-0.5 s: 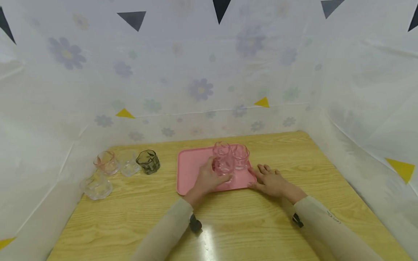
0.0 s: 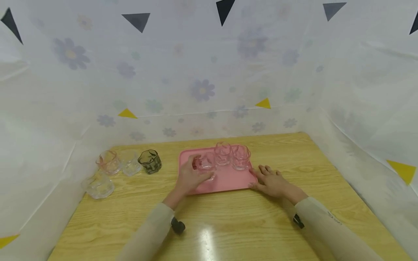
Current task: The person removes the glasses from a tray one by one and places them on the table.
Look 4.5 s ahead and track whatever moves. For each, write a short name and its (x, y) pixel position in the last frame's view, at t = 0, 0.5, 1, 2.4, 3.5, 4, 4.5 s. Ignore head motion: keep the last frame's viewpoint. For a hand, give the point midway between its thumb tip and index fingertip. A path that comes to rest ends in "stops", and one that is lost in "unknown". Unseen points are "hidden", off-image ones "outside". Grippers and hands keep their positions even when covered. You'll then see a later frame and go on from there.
pink faceted glass: (205, 167) (178, 169) (155, 173) (125, 180) stops
left hand: (209, 165) (182, 166) (158, 170) (126, 178) (125, 177) (121, 174) (130, 166)

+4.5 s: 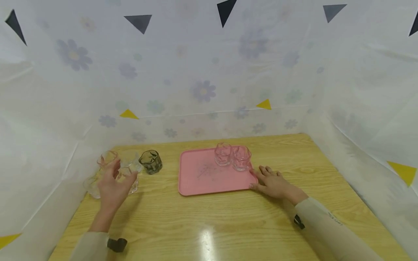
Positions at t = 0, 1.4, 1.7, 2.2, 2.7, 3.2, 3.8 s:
pink faceted glass: (223, 154) (223, 154) (223, 154) (223, 154) (223, 154) (223, 154) (212, 153)
left hand: (131, 166) (213, 154) (218, 151) (222, 151) (226, 151) (227, 150) (216, 150)

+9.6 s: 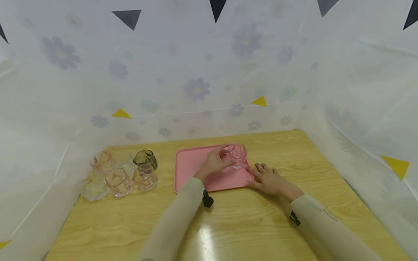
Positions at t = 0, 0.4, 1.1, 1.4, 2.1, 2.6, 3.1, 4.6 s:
pink faceted glass: (238, 156) (237, 156) (233, 156) (224, 157) (199, 170) (174, 182) (151, 193) (115, 203)
left hand: (235, 152) (240, 153) (237, 153) (227, 154) (201, 170) (175, 182) (151, 194) (113, 202)

